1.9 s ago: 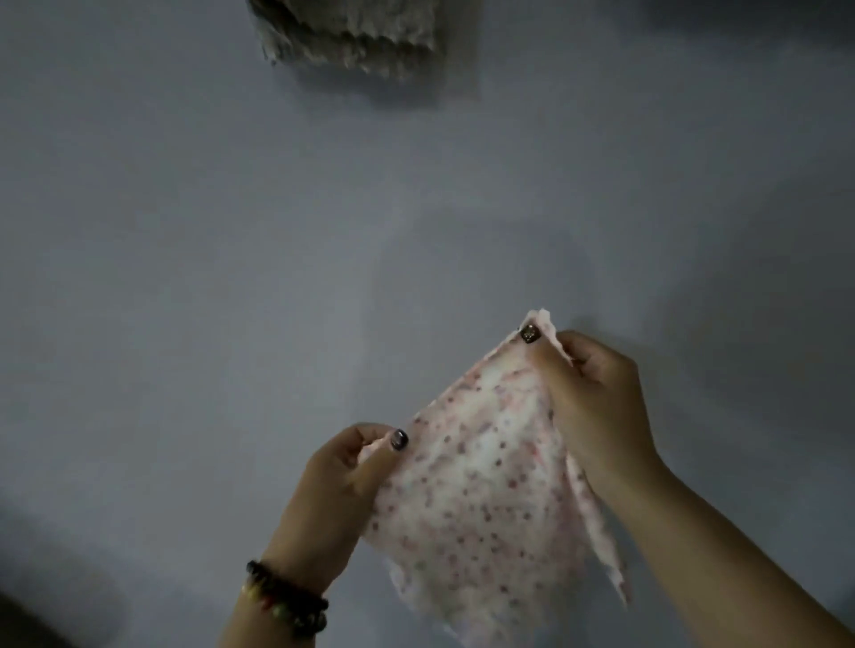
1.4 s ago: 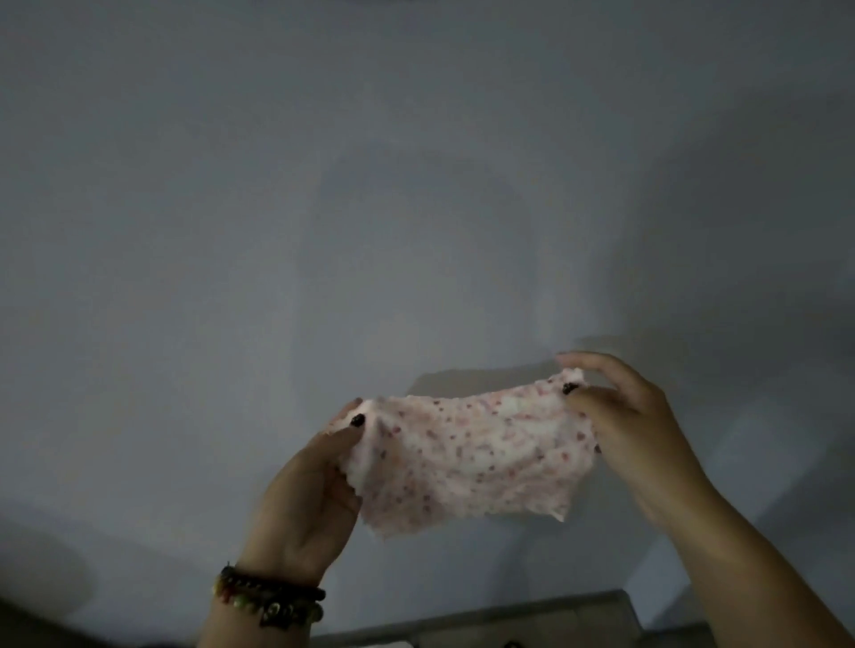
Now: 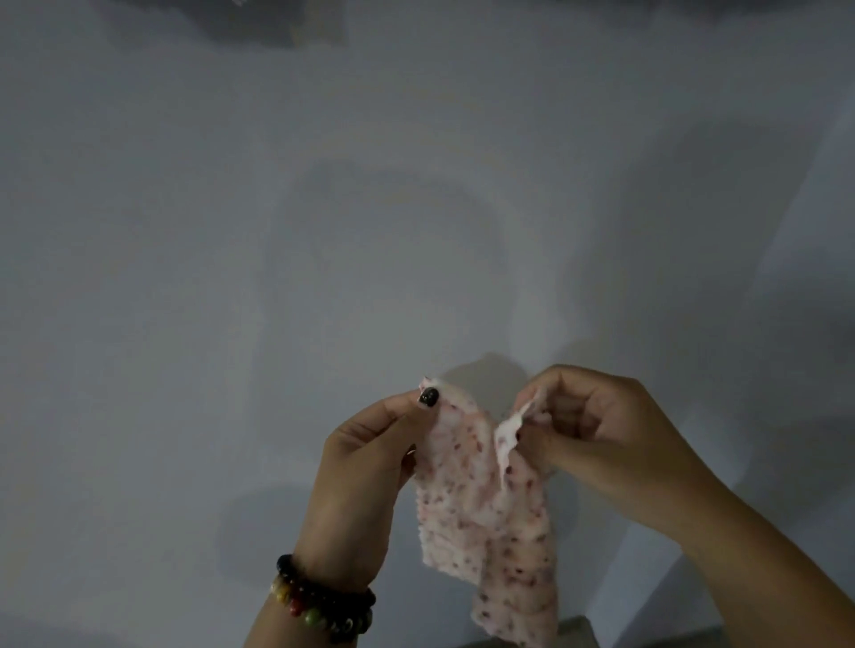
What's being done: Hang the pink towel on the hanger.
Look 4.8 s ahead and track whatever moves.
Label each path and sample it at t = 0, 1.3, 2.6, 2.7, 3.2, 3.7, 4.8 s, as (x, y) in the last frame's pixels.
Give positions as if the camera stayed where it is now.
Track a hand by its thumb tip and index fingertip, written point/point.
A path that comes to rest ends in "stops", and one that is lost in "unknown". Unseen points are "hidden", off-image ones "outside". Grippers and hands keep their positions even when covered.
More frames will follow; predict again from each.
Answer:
pale pink speckled cloth: (488, 514) (423, 442) (567, 76) (538, 23) outside outside outside
left hand: (427, 400)/(453, 404) (378, 363)/(405, 377) outside outside outside outside outside
right hand: (514, 440)/(521, 437) (478, 416)/(506, 429) outside outside outside outside outside

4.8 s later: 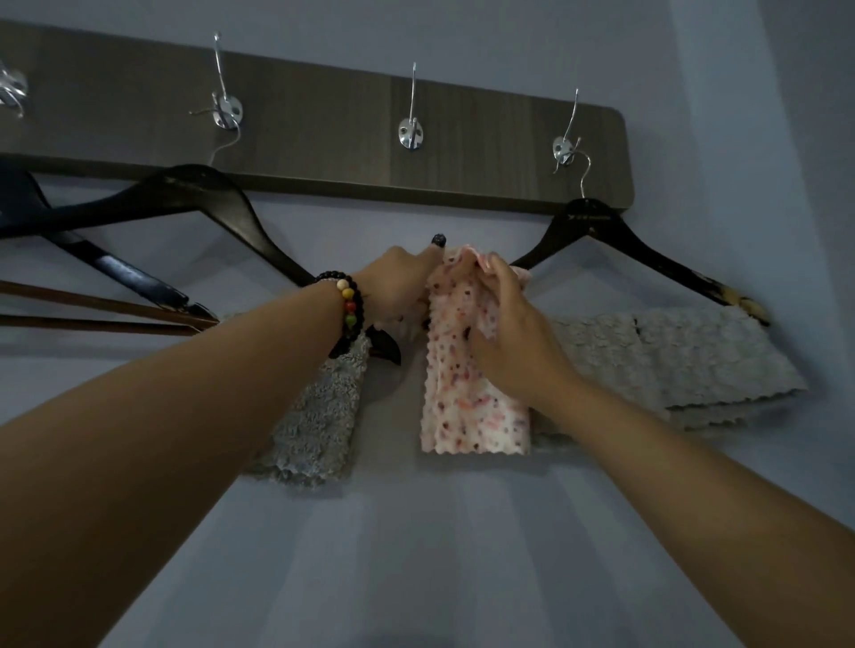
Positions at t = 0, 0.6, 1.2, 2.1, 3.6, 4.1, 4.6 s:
pale pink speckled cloth: (461, 361) (482, 389) (569, 408) (515, 383) (575, 397) (535, 435) (535, 435)
left hand: (443, 243)/(434, 287) (441, 340)/(443, 335) (457, 358)/(495, 321) (452, 405)/(466, 388) (446, 364)/(436, 361) outside/(391, 591) unknown
right hand: (460, 327)/(487, 246) (492, 361)/(489, 323) (528, 350)/(524, 356) (524, 381)/(517, 379) (563, 415)/(564, 418) outside/(507, 593) unknown

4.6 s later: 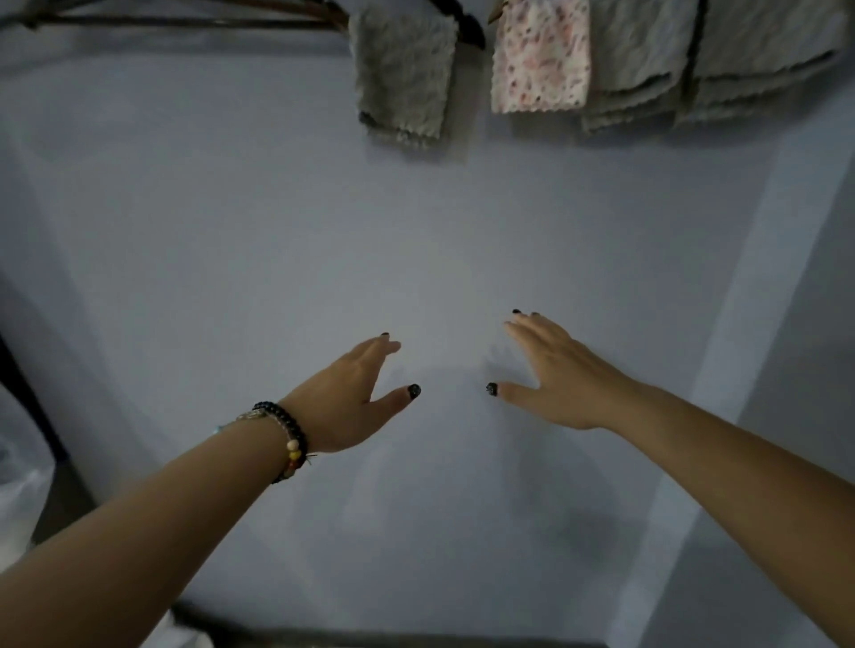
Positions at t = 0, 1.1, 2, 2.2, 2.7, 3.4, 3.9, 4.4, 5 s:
left hand: (416, 385)/(401, 337) outside outside outside outside outside outside outside outside
right hand: (490, 384)/(506, 315) outside outside outside outside outside outside outside outside

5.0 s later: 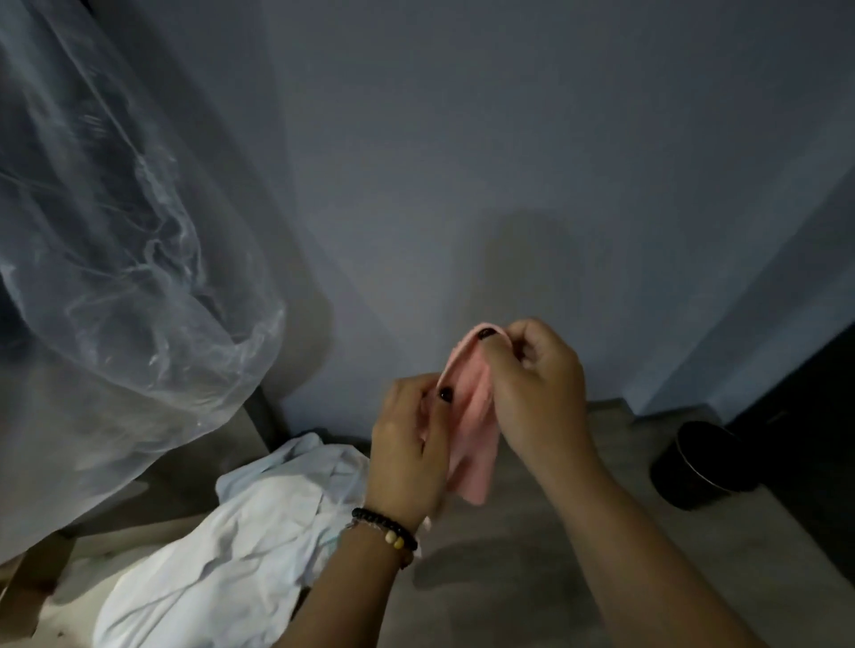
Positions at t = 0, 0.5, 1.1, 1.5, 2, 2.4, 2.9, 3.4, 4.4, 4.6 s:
coral pink towel: (470, 414) outside outside outside outside outside outside outside (658, 275) (657, 240)
left hand: (440, 396)/(453, 384) (820, 511)/(804, 517) outside outside outside outside outside (826, 331)/(851, 332) (609, 241)/(620, 241) (604, 219)/(597, 228)
right hand: (491, 335)/(496, 360) outside outside outside outside outside outside outside (687, 197)/(693, 202) (689, 189)/(685, 193)

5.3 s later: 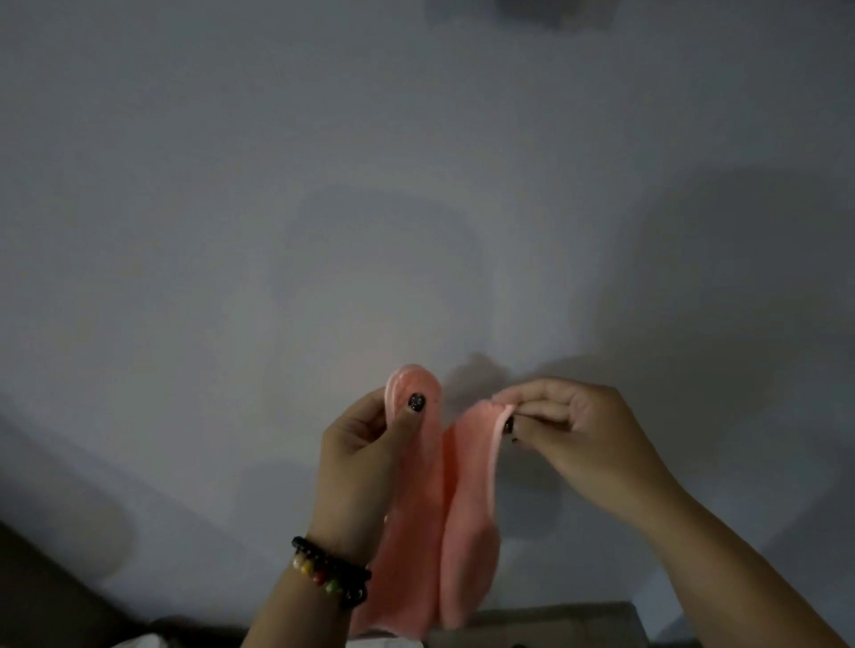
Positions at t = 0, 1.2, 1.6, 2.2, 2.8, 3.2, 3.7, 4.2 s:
coral pink towel: (438, 514) (326, 489) (366, 509) (404, 474) (441, 448) (405, 395) (390, 415) (464, 457)
left hand: (414, 403)/(430, 402) (332, 358)/(308, 355) (344, 382)/(325, 383) (367, 434)/(373, 441) (347, 426)/(355, 430) (299, 365)/(302, 383) (279, 339)/(279, 345) (393, 319)/(417, 324)
right hand: (515, 425)/(492, 409) (342, 362)/(355, 320) (363, 380)/(382, 388) (438, 364)/(420, 363) (493, 278)/(466, 277) (519, 270)/(511, 260) (498, 269)/(509, 265) (416, 303)/(424, 294)

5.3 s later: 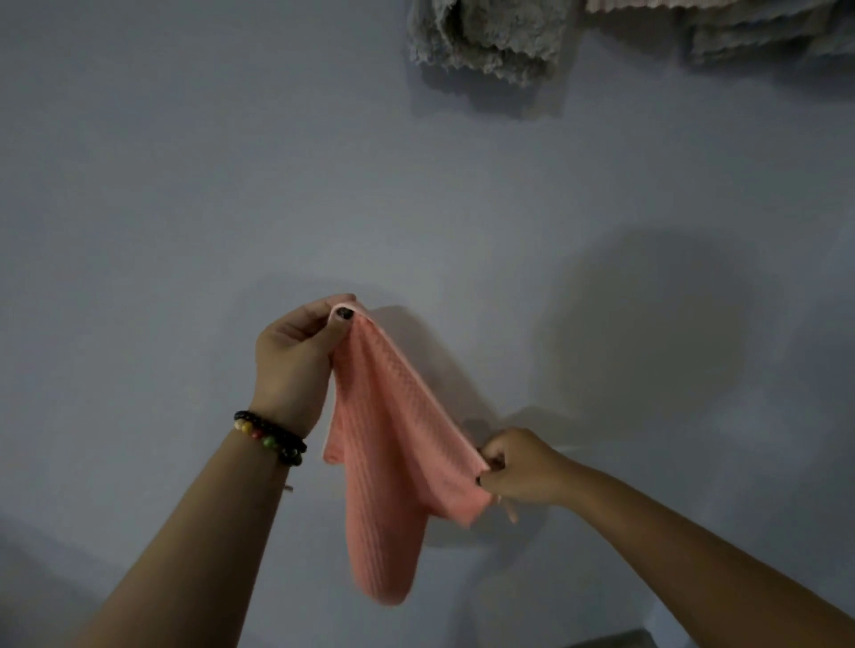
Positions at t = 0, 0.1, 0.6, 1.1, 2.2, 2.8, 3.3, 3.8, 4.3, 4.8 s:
coral pink towel: (398, 448) (384, 444) (377, 437) (438, 423) (452, 469) (460, 479) (410, 462) (429, 450) (461, 457) (417, 450)
left hand: (347, 319)/(356, 306) (320, 319)/(330, 307) (246, 342)/(248, 336) (299, 368)/(296, 358) (401, 386)/(412, 383) (419, 390)/(439, 357) (387, 376)/(388, 345) (363, 370)/(379, 339) (378, 374)/(375, 364) (348, 335)/(364, 333)
right hand: (487, 481)/(502, 489) (490, 468)/(504, 474) (530, 362)/(544, 374) (564, 325)/(576, 321) (465, 410)/(457, 409) (423, 372)/(440, 359) (437, 417)/(451, 401) (473, 363)/(512, 371) (494, 316)/(501, 306) (460, 363)/(446, 361)

